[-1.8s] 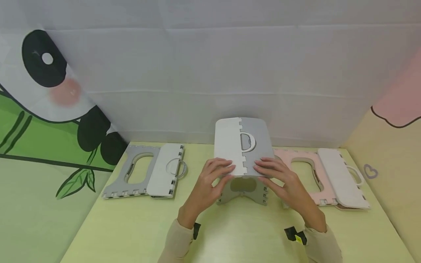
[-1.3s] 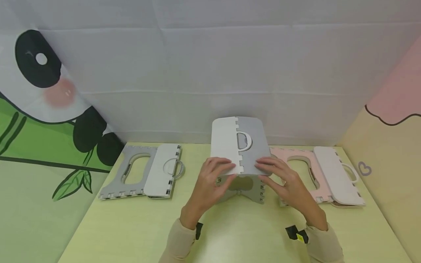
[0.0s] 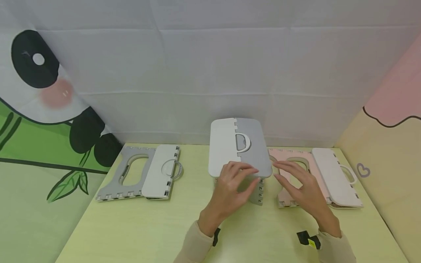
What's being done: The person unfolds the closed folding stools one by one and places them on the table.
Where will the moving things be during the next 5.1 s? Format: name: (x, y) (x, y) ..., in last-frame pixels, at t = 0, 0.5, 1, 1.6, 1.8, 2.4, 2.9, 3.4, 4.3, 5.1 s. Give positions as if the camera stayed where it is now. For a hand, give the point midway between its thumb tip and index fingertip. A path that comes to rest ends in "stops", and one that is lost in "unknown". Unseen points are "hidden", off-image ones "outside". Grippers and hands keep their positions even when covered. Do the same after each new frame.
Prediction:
left hand: (252, 176) (264, 180) (273, 183) (286, 190) (290, 193) (298, 197) (298, 197) (297, 196) (301, 195) (305, 195)
right hand: (270, 172) (278, 171) (284, 172) (291, 172) (293, 173) (299, 172) (304, 172) (308, 170) (318, 169) (327, 169)

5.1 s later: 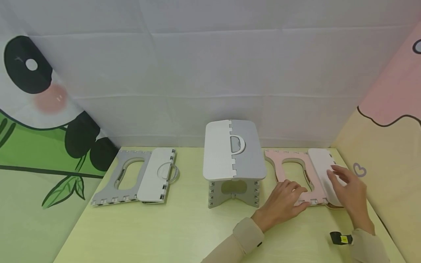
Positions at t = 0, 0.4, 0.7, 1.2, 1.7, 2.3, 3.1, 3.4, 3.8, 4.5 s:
right hand: (322, 170) (325, 170) (328, 170) (332, 171) (334, 171) (338, 173) (336, 174) (337, 174) (339, 173) (340, 173)

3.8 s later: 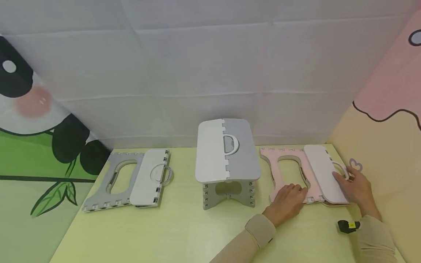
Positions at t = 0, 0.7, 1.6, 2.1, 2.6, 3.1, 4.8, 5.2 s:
pink and white folding stool: (307, 174) (307, 174) (307, 175) (307, 174) (308, 177) (308, 178) (307, 186) (308, 187)
left hand: (297, 196) (297, 196) (298, 196) (298, 197) (297, 197) (295, 199) (294, 209) (294, 210)
right hand: (335, 170) (336, 169) (337, 171) (335, 172) (333, 172) (337, 175) (335, 182) (336, 184)

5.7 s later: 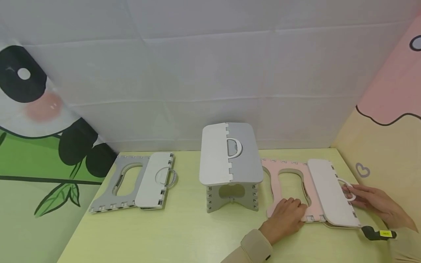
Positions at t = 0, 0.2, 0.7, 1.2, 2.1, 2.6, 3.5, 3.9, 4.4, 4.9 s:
pink and white folding stool: (310, 191) (311, 191) (311, 191) (313, 190) (316, 188) (320, 187) (324, 186) (326, 186) stops
left hand: (297, 215) (297, 214) (296, 215) (298, 213) (301, 213) (303, 213) (307, 213) stops
right hand: (342, 187) (342, 188) (343, 186) (347, 185) (352, 180) unknown

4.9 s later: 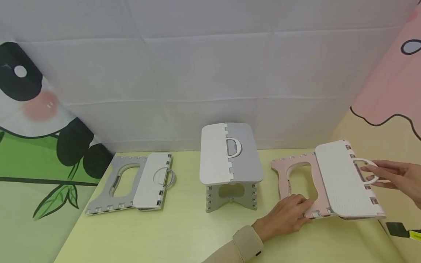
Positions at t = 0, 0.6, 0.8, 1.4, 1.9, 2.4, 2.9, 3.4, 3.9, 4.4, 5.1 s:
pink and white folding stool: (324, 182) (326, 181) (327, 180) (327, 178) (328, 178) (328, 177) stops
right hand: (357, 166) (360, 162) (361, 160) (359, 158) (360, 157) (359, 154) (359, 154) (356, 153) (354, 150) (351, 149) (346, 147)

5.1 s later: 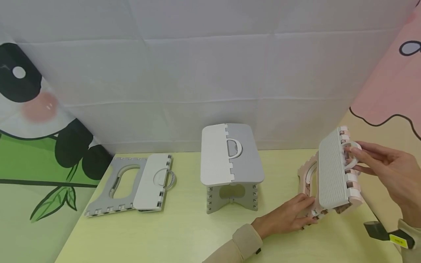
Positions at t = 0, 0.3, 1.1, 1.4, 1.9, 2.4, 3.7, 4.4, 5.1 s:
right hand: (347, 147) (345, 147) (339, 147) (339, 147) (340, 149) (341, 152) (337, 172) (335, 182) (330, 192)

